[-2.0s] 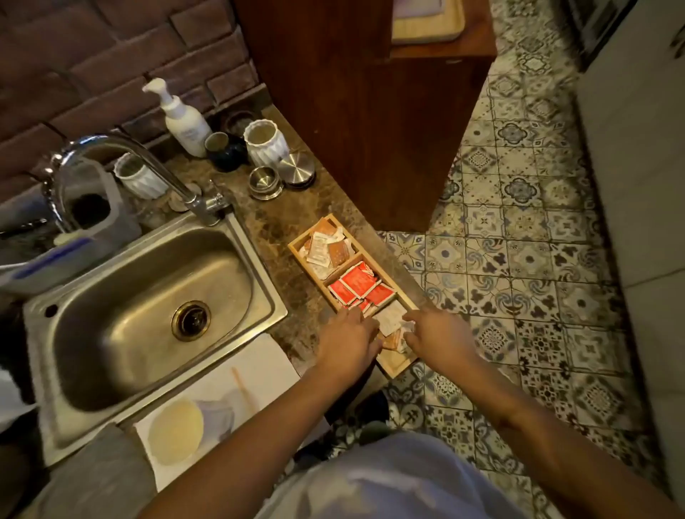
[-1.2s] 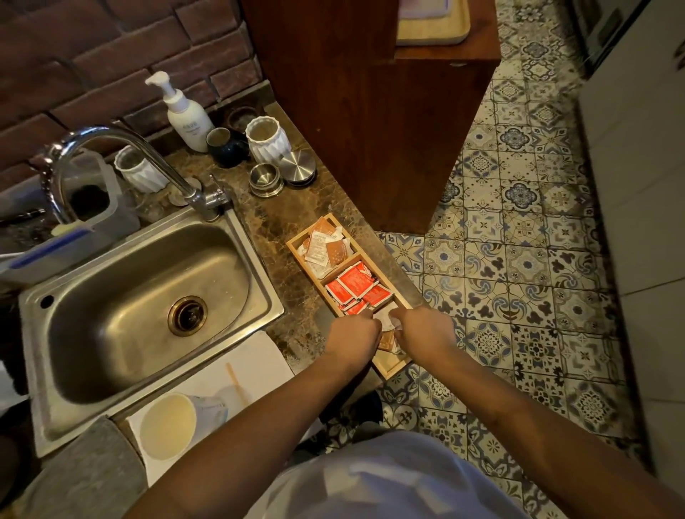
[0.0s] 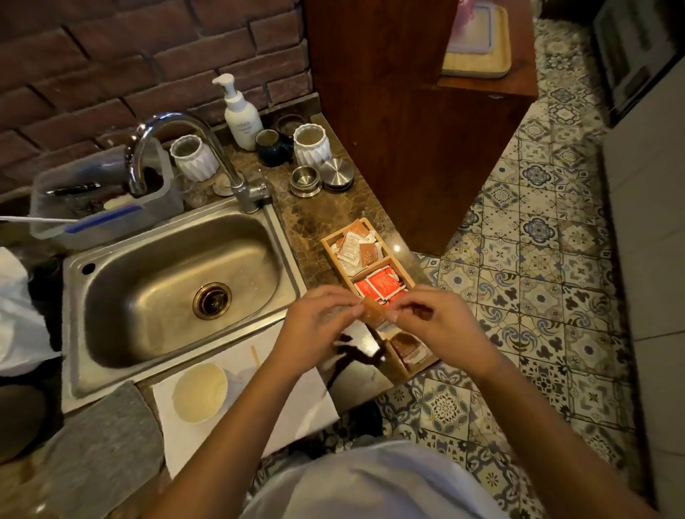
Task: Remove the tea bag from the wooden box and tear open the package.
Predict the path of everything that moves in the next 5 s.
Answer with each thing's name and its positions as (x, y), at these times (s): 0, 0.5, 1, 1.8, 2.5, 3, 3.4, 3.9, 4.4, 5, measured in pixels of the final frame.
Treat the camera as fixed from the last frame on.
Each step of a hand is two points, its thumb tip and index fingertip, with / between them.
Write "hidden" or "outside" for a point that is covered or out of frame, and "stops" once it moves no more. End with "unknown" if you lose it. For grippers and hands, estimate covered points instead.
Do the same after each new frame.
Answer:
brown and white tea sachet: (375, 310) (217, 346) (110, 428) (109, 423) (139, 408) (126, 401) (149, 405) (117, 412) (100, 463) (102, 502)
left hand: (359, 308)/(361, 300) (185, 348)/(191, 341) (95, 414)/(113, 391) (84, 400)/(106, 388) (117, 392)/(138, 387) (110, 399)/(137, 390) (130, 395)/(154, 379) (119, 389)/(126, 382) (106, 432)/(134, 435) (116, 459)/(145, 459)
right hand: (390, 316)/(387, 312) (241, 365)/(228, 364) (114, 429)/(142, 423) (115, 398)/(128, 390) (148, 395)/(163, 390) (142, 405)/(160, 397) (164, 381)/(169, 382) (125, 403)/(132, 399) (113, 440)/(108, 413) (122, 464)/(114, 467)

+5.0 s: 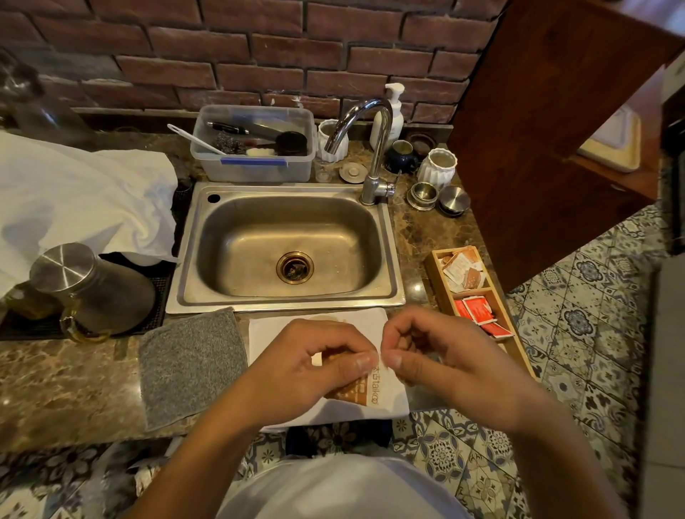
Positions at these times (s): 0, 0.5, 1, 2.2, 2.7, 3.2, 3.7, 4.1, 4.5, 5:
brown and white tea sachet: (362, 383) (365, 389) (357, 383) (355, 365) (354, 357) (356, 335) (352, 329) (356, 327) (360, 326) (364, 327)
left hand: (374, 354)/(383, 365) (376, 354)/(383, 368) (371, 354)/(377, 368) (371, 345)/(371, 355) (367, 340)/(368, 348) (373, 338)/(382, 351) (365, 328)/(366, 350) (370, 327)/(375, 343) (368, 335)/(378, 347) (374, 335)/(385, 355)
right hand: (387, 359)/(383, 359) (384, 368)/(384, 374) (376, 360)/(372, 368) (375, 356)/(371, 361) (378, 350)/(372, 346) (381, 348)/(375, 350) (383, 348)/(377, 346) (382, 347)/(378, 347) (380, 351)/(380, 354) (384, 351)/(383, 349)

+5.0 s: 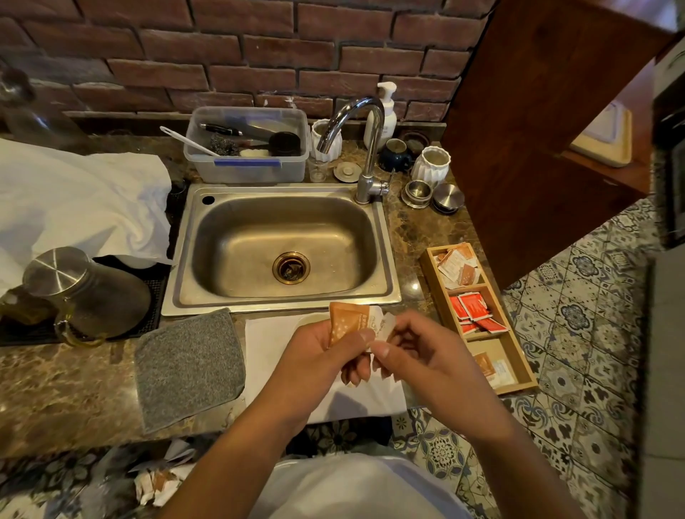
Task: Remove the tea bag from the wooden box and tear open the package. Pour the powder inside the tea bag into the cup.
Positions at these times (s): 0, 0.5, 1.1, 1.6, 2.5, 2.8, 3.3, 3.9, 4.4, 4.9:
brown and white tea sachet: (356, 324) (355, 332) (355, 334) (352, 335) (336, 333) (333, 330) (337, 329) (357, 337) (343, 359) (326, 341)
small white strip of sachet paper: hidden hidden hidden (377, 353) (435, 360) (432, 362) (433, 362) (430, 367) stops
left hand: (367, 331)/(377, 351) (367, 342)/(370, 369) (369, 340)/(371, 369) (366, 349)/(376, 370) (354, 344)/(368, 367) (346, 342)/(365, 365) (354, 341)/(366, 361) (365, 351)/(346, 388) (345, 348)/(354, 419) (319, 349)/(328, 344)
right hand: (377, 347)/(376, 345) (377, 358)/(375, 359) (378, 357)/(373, 355) (378, 363)/(368, 359) (427, 371)/(425, 383) (427, 370)/(423, 380) (426, 369)/(430, 385) (372, 326)/(359, 300) (351, 344)/(345, 337) (336, 341)/(339, 338)

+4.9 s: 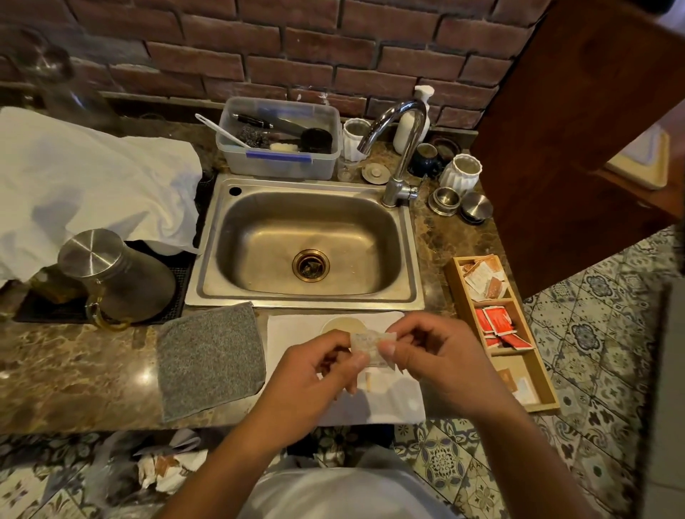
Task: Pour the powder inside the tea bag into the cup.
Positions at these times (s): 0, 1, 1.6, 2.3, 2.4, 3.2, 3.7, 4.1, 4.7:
brown and white tea sachet: (371, 349) (376, 367) (355, 360) stops
left hand: (364, 356)/(373, 352) (370, 371)/(372, 391) (345, 357)/(342, 388) (344, 356)/(347, 384) stops
right hand: (383, 350)/(384, 347) (380, 370)/(385, 389) (360, 360)/(372, 387) (357, 357)/(371, 385) (356, 357)/(370, 387) (355, 359)/(366, 384) stops

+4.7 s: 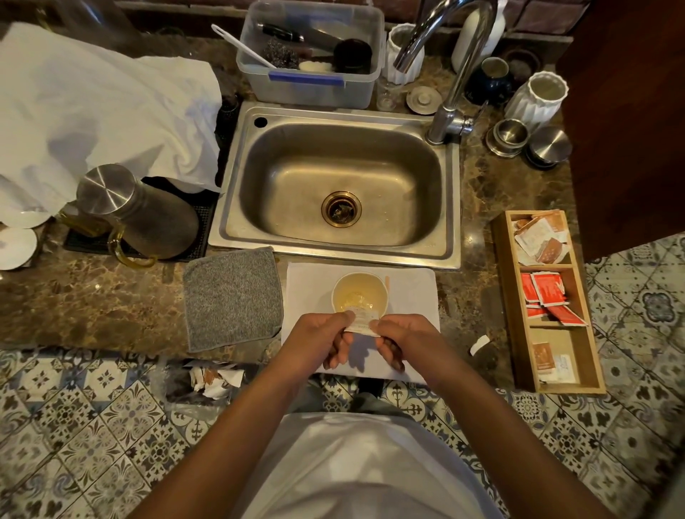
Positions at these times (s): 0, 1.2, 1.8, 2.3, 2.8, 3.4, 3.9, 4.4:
right hand: (370, 322)/(376, 347) (370, 322)/(375, 346) (367, 323)/(376, 347) (369, 319)/(384, 347) (371, 313)/(376, 332) (371, 317)/(371, 331) (370, 326)/(377, 352) (372, 327)/(375, 343)

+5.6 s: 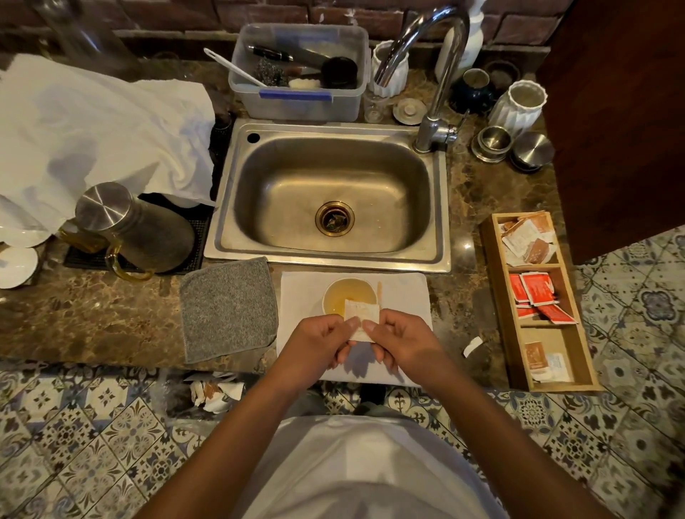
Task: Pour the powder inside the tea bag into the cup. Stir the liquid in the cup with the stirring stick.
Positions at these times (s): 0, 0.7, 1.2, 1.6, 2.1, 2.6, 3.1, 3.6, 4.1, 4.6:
brown and white tea sachet: (362, 319) (466, 360) (460, 354) stops
wooden stirring stick: (379, 297) (379, 297) (379, 297) (379, 297) (379, 297) (379, 297) (379, 297) (379, 297) (377, 324) (416, 248)
left hand: (357, 319)/(350, 348) (461, 367)/(448, 385) (452, 361)/(451, 377) (453, 358)/(446, 374) (454, 358)/(447, 371) (422, 360)/(416, 377) (345, 338)/(351, 353) (323, 295)/(324, 316) stops
right hand: (364, 323)/(374, 344) (474, 373)/(483, 396) (472, 362)/(473, 380) (471, 361)/(472, 377) (469, 364)/(473, 379) (449, 349)/(450, 364) (395, 337)/(401, 332) (375, 334)/(387, 326) (368, 337)/(381, 338) (425, 286)/(417, 275)

